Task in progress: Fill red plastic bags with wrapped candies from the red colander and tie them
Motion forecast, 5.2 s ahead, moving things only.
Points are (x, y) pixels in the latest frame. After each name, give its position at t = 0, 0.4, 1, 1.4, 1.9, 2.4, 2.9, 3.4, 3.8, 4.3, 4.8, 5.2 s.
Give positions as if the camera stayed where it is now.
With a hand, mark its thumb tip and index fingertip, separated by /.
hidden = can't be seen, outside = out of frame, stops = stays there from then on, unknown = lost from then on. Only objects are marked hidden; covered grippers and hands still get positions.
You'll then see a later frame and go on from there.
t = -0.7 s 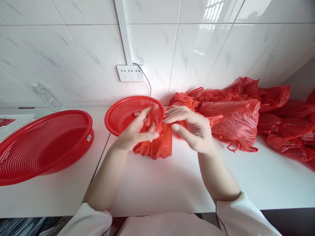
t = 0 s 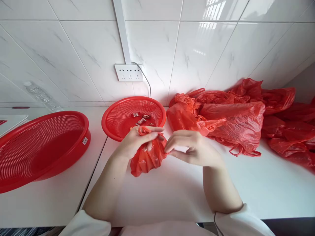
red plastic bag: (148, 153) (160, 157) (163, 148) (161, 155) (244, 144) hidden hidden hidden hidden hidden hidden hidden
red plastic bag: (188, 121) (188, 121) (188, 121) (188, 121) (188, 121) (188, 121) (184, 121) (209, 112) (275, 111) (246, 135) (188, 125) (165, 138)
left hand: (157, 135)/(163, 134) (152, 139)/(161, 140) (136, 143)/(126, 154) (140, 140)/(138, 140) (133, 136)/(134, 133) (138, 140)/(138, 136) (184, 149)/(186, 131) (184, 128)/(183, 118) (184, 129)/(184, 113) (195, 135)/(193, 130) (185, 131)/(180, 129) (138, 140)/(136, 149)
right hand: (171, 152)/(170, 153) (163, 134)/(155, 129) (195, 130)/(190, 125) (162, 159)/(158, 144) (255, 134)/(251, 131) (239, 101)/(232, 100) (191, 123)/(191, 117) (232, 91)/(229, 90) (285, 77)/(304, 64) (269, 84)/(282, 81) (208, 124)/(207, 105) (202, 136)/(202, 142)

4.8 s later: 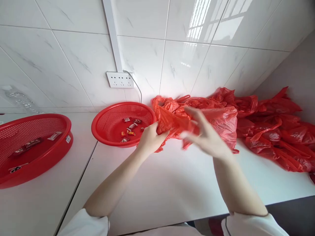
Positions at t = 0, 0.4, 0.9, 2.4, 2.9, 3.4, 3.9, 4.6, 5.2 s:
red plastic bag: (171, 125) (153, 139) (135, 160) (139, 191) (140, 193) (143, 172) (142, 168) (138, 170) (140, 171)
left hand: (172, 132)/(168, 131) (129, 143)/(126, 151) (131, 147)/(129, 155) (141, 179)/(141, 183) (144, 189)/(144, 197) (144, 179)/(147, 179) (135, 172)/(143, 155) (127, 173)/(123, 171) (133, 175)/(134, 175)
right hand: (188, 124)/(187, 109) (187, 137)/(187, 142) (158, 173)/(158, 165) (153, 184)/(154, 184) (157, 171)/(158, 173) (159, 158)/(158, 158) (161, 157)/(156, 152) unknown

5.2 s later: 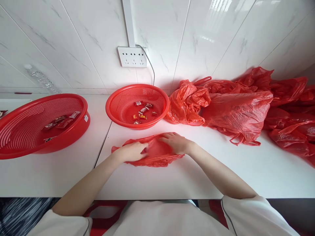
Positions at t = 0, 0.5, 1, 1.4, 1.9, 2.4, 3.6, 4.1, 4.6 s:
red plastic colander: (137, 106) (137, 106) (137, 106) (137, 103) (144, 97) (135, 91) (143, 95) (139, 95) hidden
red plastic bag: (153, 151) (152, 154) (139, 148) stops
yellow wrapped candy: (143, 117) (143, 117) (143, 117) (143, 117) (143, 117) (143, 117) (148, 126) (135, 149) (135, 149)
left hand: (144, 154)/(145, 154) (141, 163)/(149, 141) (133, 119)/(145, 126) (139, 125)/(143, 122) (136, 126)/(144, 131) (127, 125)/(129, 122) (132, 128)/(130, 130) (131, 127)/(129, 129) unknown
right hand: (169, 151)/(159, 140) (166, 162)/(153, 142) (163, 139)/(158, 130) (167, 114)/(163, 112) (176, 103)/(177, 99) (174, 101)/(178, 89) (150, 129)/(144, 126) (144, 133)/(143, 135) (149, 121)/(146, 120)

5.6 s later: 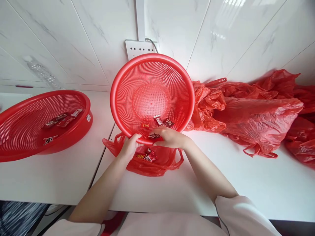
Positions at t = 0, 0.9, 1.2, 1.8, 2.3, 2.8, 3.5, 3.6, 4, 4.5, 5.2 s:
red plastic colander with white sticker: (46, 125) (46, 125) (46, 125) (46, 125) (46, 125) (46, 125) (68, 122) (70, 122) (78, 121) (129, 110) (144, 106)
red plastic colander: (152, 99) (155, 99) (143, 95) hidden hidden hidden outside outside outside outside (44, 127)
red and white wrapped candy: (154, 136) (155, 152) (155, 152) (155, 152) hidden hidden hidden hidden hidden hidden hidden
orange-red wrapped candy: (146, 125) (148, 135) (146, 149) hidden hidden hidden hidden hidden hidden hidden hidden
dark red candy with white ends: (158, 121) (158, 121) (158, 121) (159, 130) (147, 153) (147, 153) hidden hidden hidden hidden hidden
dark red wrapped candy: (169, 123) (169, 123) (169, 123) (169, 123) (165, 121) (156, 150) hidden hidden hidden hidden hidden
right hand: (154, 143)/(148, 137) (150, 136)/(145, 134) (147, 144)/(142, 141) (159, 136)/(156, 132) (165, 125)/(162, 124) (161, 149)/(153, 149) unknown

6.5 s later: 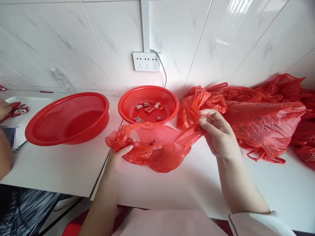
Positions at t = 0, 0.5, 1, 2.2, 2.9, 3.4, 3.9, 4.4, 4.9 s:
red plastic bag: (157, 147) (167, 147) (172, 134) (177, 129) (171, 113) hidden (164, 127) (163, 133) (166, 137)
left hand: (133, 144)/(130, 139) (155, 137)/(150, 123) (161, 131)/(160, 129) (175, 129)/(171, 139) (156, 113)/(168, 115) (168, 136)/(167, 128) (155, 125)/(157, 125) (160, 132)/(168, 126) (148, 137)/(145, 140)
right hand: (202, 120)/(202, 114) (160, 140)/(157, 143) (177, 131)/(174, 115) (169, 123)/(167, 128) (178, 131)/(181, 130) (174, 126)/(165, 114) (161, 135)/(159, 125) (167, 128)/(170, 127) (183, 129)/(183, 130)

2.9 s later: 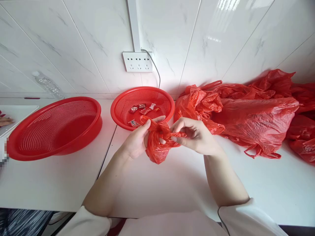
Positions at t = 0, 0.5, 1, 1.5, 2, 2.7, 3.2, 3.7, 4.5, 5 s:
red plastic bag: (158, 143) (163, 145) (155, 144) (152, 148) (158, 146) (167, 156) (252, 152) hidden hidden hidden
red plastic bag: hidden hidden (195, 118) (195, 118) (195, 118) (195, 118) (195, 118) (195, 118) (196, 118) (172, 140)
left hand: (150, 119)/(163, 119) (164, 144)/(162, 135) (150, 131)/(152, 132) (155, 138)/(163, 131) (143, 143)/(141, 147) (149, 148)/(150, 156) (149, 148)/(149, 152) (149, 149)/(149, 153) (153, 146)/(154, 150) (148, 140)/(155, 139)
right hand: (174, 139)/(178, 137) (169, 134)/(159, 120) (157, 142)/(154, 131) (162, 134)/(165, 133) (179, 133)/(180, 134) (172, 163)/(163, 154) (254, 138)/(255, 141) (286, 108)/(271, 105) (213, 109)/(206, 107) (184, 128)/(184, 133)

